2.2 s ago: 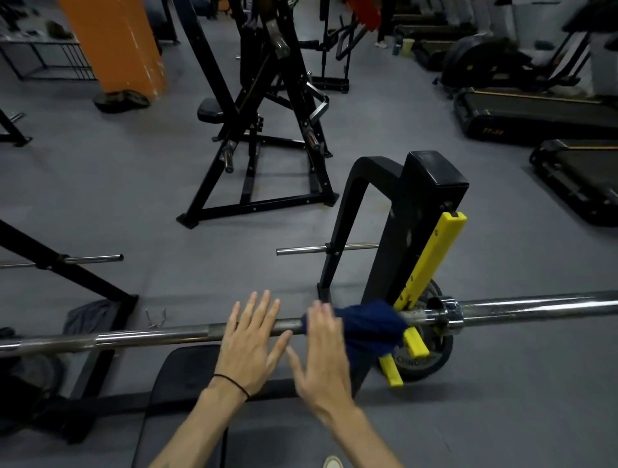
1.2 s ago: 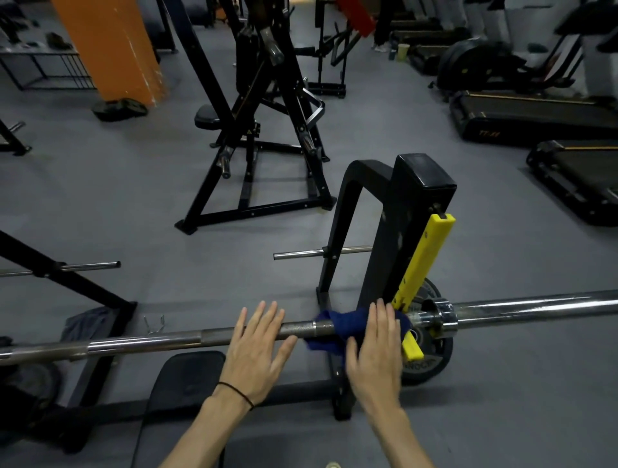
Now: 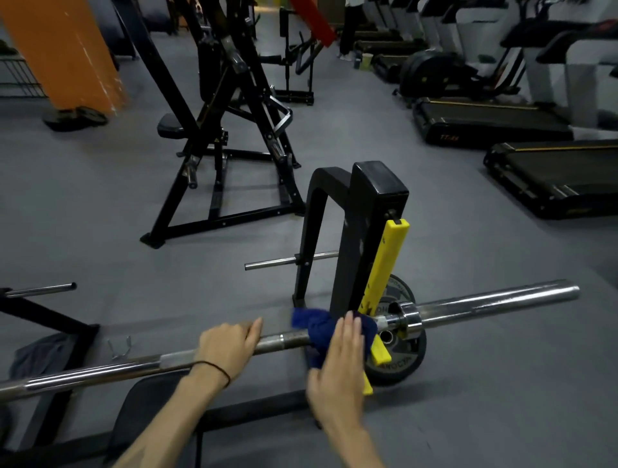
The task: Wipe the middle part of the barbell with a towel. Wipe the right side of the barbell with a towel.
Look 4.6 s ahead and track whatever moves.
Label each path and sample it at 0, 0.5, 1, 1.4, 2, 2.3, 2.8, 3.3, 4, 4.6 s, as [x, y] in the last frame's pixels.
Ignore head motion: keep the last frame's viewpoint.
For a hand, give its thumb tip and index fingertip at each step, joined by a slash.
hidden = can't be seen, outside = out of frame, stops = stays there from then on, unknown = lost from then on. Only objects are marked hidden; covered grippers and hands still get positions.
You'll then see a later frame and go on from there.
dark blue towel: [333, 331] [330, 340] [320, 338] [323, 335] [314, 342] [346, 336] [345, 338] [337, 334] [356, 331] [378, 328]
left hand: [259, 318]/[251, 331] [260, 336]/[244, 306] [256, 348]/[243, 315] [255, 351]/[243, 318] [272, 354]/[259, 319] [282, 350]/[266, 321] [287, 355]/[269, 322] [319, 355]/[311, 316] [366, 345]/[344, 313] [377, 323]/[366, 304]
right hand: [318, 373]/[344, 319] [269, 398]/[293, 329] [311, 355]/[335, 314] [313, 343]/[348, 313] [274, 375]/[302, 329] [344, 355]/[367, 322] [325, 371]/[337, 325] [327, 368]/[335, 319] [371, 370]/[391, 320] [397, 355]/[411, 306]

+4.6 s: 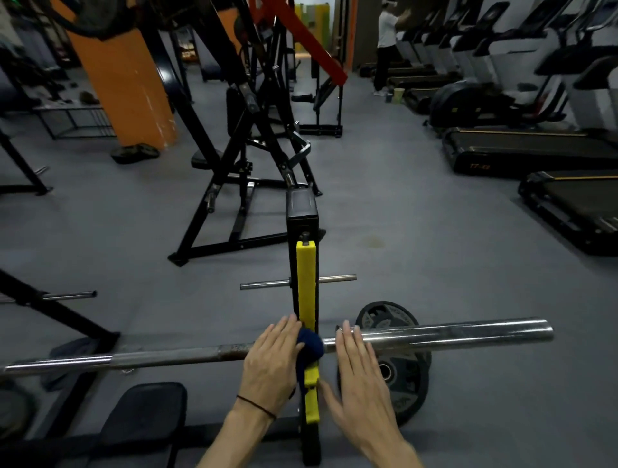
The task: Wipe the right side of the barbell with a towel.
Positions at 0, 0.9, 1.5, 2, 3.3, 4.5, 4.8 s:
dark blue towel: [302, 347] [326, 333] [338, 333] [344, 338] [366, 343] [382, 343] [411, 353]
left hand: [299, 341]/[296, 323] [349, 319]/[341, 297] [378, 352]/[368, 316] [389, 348]/[381, 323] [406, 375]/[369, 333] [398, 375]/[370, 334] [427, 385]/[400, 338]
right hand: [320, 377]/[342, 328] [376, 360]/[394, 313] [398, 355]/[417, 314] [419, 366]/[414, 320] [443, 351]/[447, 325] [444, 338]/[445, 325] [443, 339]/[445, 325]

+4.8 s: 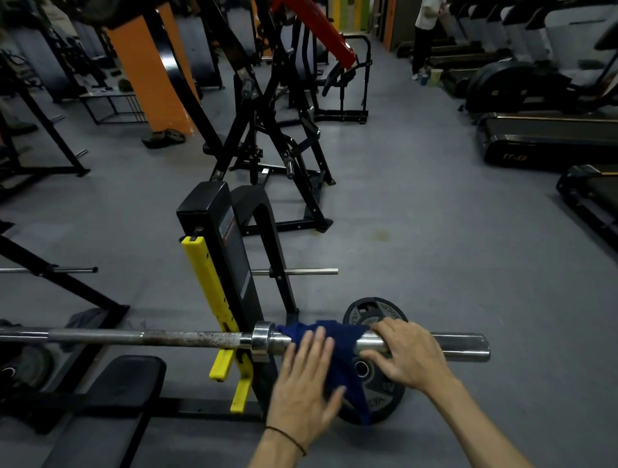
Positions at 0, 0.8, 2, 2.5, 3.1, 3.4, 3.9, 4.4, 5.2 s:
dark blue towel: [328, 357] [293, 347] [299, 346] [288, 340] [299, 342] [293, 344] stops
left hand: [338, 392]/[320, 341] [326, 361]/[300, 321] [329, 371]/[301, 328] [343, 364]/[305, 325] [381, 378]/[342, 330] [323, 380]/[294, 335] [326, 369]/[296, 326] [353, 355]/[314, 322] [344, 367]/[300, 331]
right hand: [361, 347]/[376, 332] [360, 348]/[376, 331] [366, 355]/[379, 327] [367, 354]/[379, 326] [376, 364]/[384, 331] [378, 351]/[386, 329] [375, 357]/[385, 327] [376, 350]/[386, 331] [378, 346]/[387, 331]

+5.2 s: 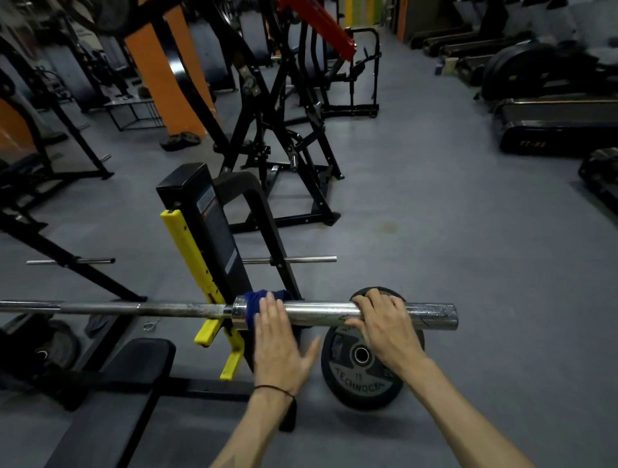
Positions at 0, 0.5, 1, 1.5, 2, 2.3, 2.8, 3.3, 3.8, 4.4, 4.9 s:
dark blue towel: [267, 310] [277, 312] [304, 306] [312, 313] [301, 311] [306, 315] [321, 311] [294, 312] [287, 319] [297, 315] [335, 310]
left hand: [316, 334]/[276, 301] [353, 347]/[317, 303] [370, 355]/[347, 306] [380, 356]/[358, 307] [333, 350]/[314, 306] [384, 359]/[353, 308] [389, 358]/[366, 309] [318, 334]/[295, 296] [302, 331]/[277, 295] [368, 331]/[338, 297] [398, 341]/[375, 302]
right hand: [348, 314]/[360, 303] [341, 329]/[356, 302] [351, 332]/[360, 308] [376, 339]/[378, 307] [371, 329]/[379, 306] [369, 323]/[376, 303] [374, 320]/[379, 302] [382, 339]/[390, 306] [376, 338]/[391, 307] [379, 334]/[391, 306] [385, 333]/[391, 305]

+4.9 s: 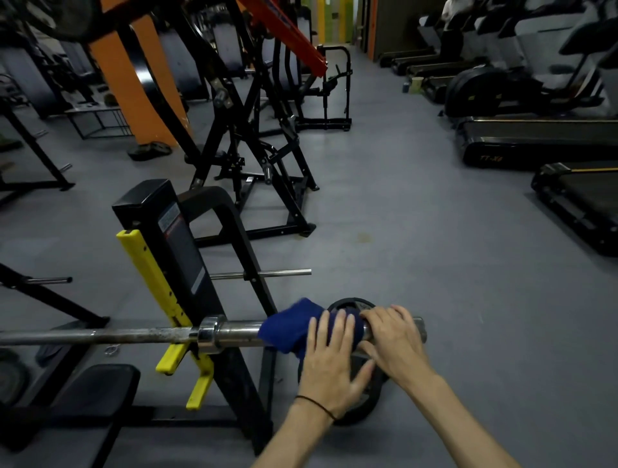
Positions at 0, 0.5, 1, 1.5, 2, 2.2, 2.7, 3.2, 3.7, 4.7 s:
dark blue towel: [307, 329] [309, 333] [314, 332] [310, 333] [310, 334] [259, 337] [257, 340] [252, 337] [262, 337] [260, 336]
left hand: [370, 358]/[347, 318] [356, 358]/[333, 316] [367, 354]/[342, 316] [355, 355]/[336, 317] [345, 356]/[331, 315] [305, 344]/[276, 315] [312, 339]/[279, 314] [304, 339]/[275, 316] [327, 344]/[298, 317] [328, 338]/[295, 318]
right hand: [358, 350]/[364, 321] [351, 350]/[361, 321] [386, 360]/[393, 323] [386, 345]/[388, 311] [394, 331]/[393, 315] [391, 353]/[395, 315] [396, 331]/[398, 308] [397, 342]/[397, 317] [396, 356]/[390, 319] [397, 358]/[393, 326]

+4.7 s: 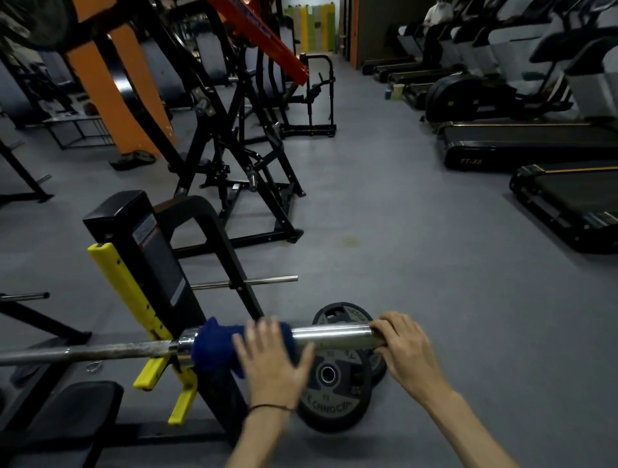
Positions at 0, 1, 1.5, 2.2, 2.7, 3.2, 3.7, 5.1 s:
dark blue towel: [241, 346] [258, 344] [273, 346] [347, 340] [355, 347] [342, 354] [380, 345] [370, 344]
left hand: [310, 345]/[276, 326] [302, 358]/[273, 324] [329, 346]/[297, 324] [273, 339]/[260, 335] [258, 374]/[263, 334] [265, 377]/[260, 339] [287, 357]/[262, 341] [288, 351]/[271, 323]
right hand: [379, 362]/[373, 331] [387, 385]/[376, 328] [392, 390]/[382, 333] [301, 364]/[308, 327] [288, 363]/[301, 325] [325, 348]/[337, 312] [347, 333]/[375, 314] [353, 342]/[370, 309]

